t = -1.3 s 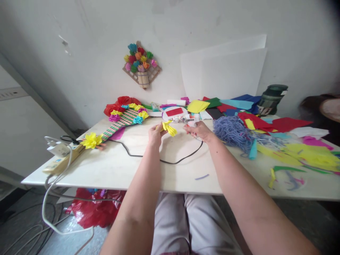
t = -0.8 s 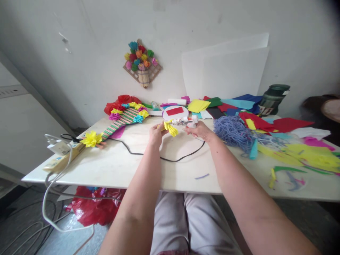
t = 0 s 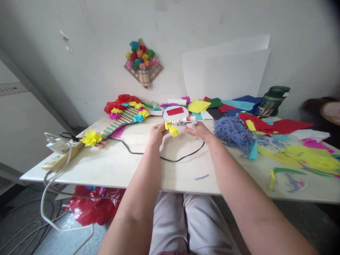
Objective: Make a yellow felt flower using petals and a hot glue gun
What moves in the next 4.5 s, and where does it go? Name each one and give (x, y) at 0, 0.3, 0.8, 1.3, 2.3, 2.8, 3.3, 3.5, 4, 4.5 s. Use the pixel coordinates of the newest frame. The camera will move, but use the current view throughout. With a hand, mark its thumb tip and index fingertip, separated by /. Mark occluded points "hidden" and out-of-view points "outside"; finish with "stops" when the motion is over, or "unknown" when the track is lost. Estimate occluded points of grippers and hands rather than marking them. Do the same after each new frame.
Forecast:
white hot glue gun: (188, 121) (188, 122) (187, 122) (188, 120) (173, 134) (178, 137) stops
thin wooden stick: hidden hidden hidden hidden (208, 141) (201, 132) (205, 128) (202, 125) (195, 124) (191, 125)
right hand: (183, 130)/(188, 131) (182, 130)/(186, 130) (182, 130)/(185, 129) (184, 127)/(187, 128) (179, 132)/(178, 130) (199, 134)/(196, 131) (194, 122)/(193, 123) (190, 121)/(189, 122) (186, 123)/(186, 125) (186, 124)/(185, 125)

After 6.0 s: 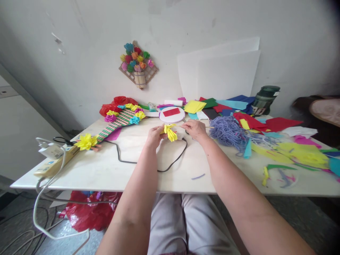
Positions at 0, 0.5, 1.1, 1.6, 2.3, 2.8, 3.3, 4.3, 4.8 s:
yellow felt flower: (170, 132) (170, 132) (171, 133) (171, 133) (170, 129) (169, 126) (179, 132) (177, 136) (176, 136)
thin wooden stick: (186, 126) (186, 126) (186, 127) (187, 127) (187, 126) (195, 124) (190, 125) (187, 126) (186, 125)
left hand: (165, 125)/(167, 128) (166, 125)/(167, 128) (167, 126)/(168, 129) (166, 125)/(169, 128) (163, 122)/(167, 124) (164, 124)/(165, 122) (172, 131)/(175, 125) (175, 130)/(176, 131) (174, 131)/(174, 132)

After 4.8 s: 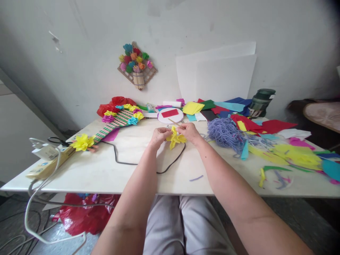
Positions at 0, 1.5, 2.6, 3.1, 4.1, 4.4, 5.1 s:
right hand: (176, 129)/(180, 133) (175, 131)/(173, 130) (176, 129)/(175, 128) (177, 129)/(176, 128) (176, 129)/(178, 130) stops

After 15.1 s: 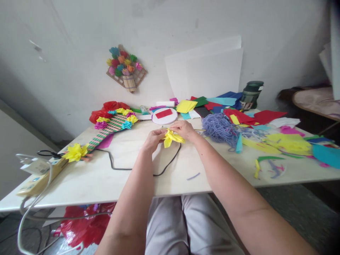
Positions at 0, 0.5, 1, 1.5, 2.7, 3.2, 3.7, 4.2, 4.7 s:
left hand: (169, 133)/(170, 133) (170, 134)/(170, 134) (171, 135)/(169, 136) (169, 134)/(168, 135) (167, 134)/(166, 136) stops

